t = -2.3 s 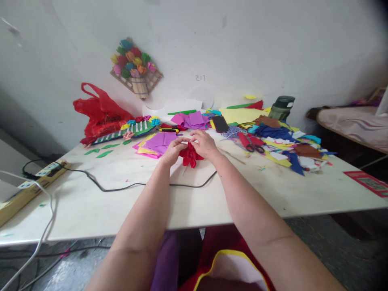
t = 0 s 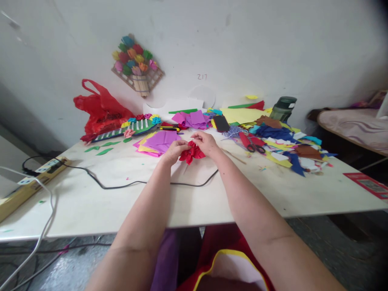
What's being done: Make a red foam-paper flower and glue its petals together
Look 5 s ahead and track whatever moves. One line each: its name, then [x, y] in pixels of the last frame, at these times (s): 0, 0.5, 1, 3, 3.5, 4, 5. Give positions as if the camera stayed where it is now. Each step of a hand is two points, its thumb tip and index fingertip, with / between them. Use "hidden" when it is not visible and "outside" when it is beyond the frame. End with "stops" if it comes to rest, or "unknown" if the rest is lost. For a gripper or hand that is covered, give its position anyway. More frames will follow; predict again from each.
thin wooden stick: [233, 155] [233, 155] [233, 155] hidden [208, 131] [202, 145] [197, 144]
right hand: [194, 140]/[190, 138] [192, 144]/[192, 145] [195, 145]/[193, 146] [219, 148]/[222, 144] [210, 133]/[209, 138] [194, 141]/[194, 145] [195, 145]/[188, 142]

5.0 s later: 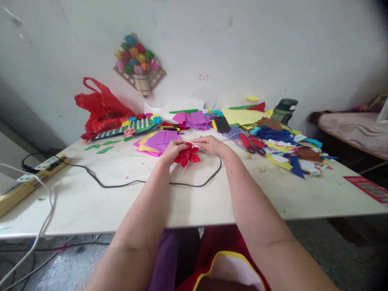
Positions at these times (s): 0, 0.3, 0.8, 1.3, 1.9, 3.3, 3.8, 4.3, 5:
thin wooden stick: [198, 144] [198, 143] [198, 144] [198, 143] [198, 144] hidden [212, 145] stops

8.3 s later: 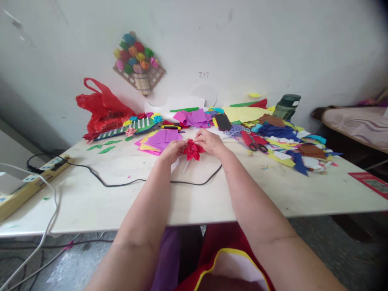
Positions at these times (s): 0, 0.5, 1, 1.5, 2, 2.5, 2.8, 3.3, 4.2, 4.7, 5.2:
red foam-paper flower: [192, 150] [191, 148] [190, 146] [188, 146] stops
left hand: [190, 141]/[190, 145] [190, 143]/[188, 143] [188, 144]/[187, 140] [187, 146]/[186, 143] [186, 145]/[184, 142] [185, 142]/[185, 140] [183, 143]/[184, 140] [184, 141]/[183, 139] stops
right hand: [196, 142]/[194, 143] [195, 140]/[192, 141] [194, 139]/[191, 140] [192, 139]/[190, 142] [192, 139]/[189, 140] stops

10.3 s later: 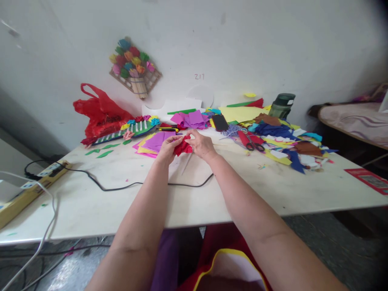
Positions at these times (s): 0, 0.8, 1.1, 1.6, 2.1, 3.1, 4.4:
red foam-paper flower: [183, 146] [184, 145] [183, 144] [181, 145] [181, 143] [182, 143] [180, 139]
thin wooden stick: [204, 139] [204, 140] [204, 138] [202, 138] [203, 139] [208, 138] [215, 144]
right hand: [190, 142]/[184, 145] [189, 143]/[185, 142] [190, 141]/[185, 142] [190, 141]/[185, 144] [190, 141]/[184, 141] [191, 142]/[188, 141] [214, 142]/[211, 140]

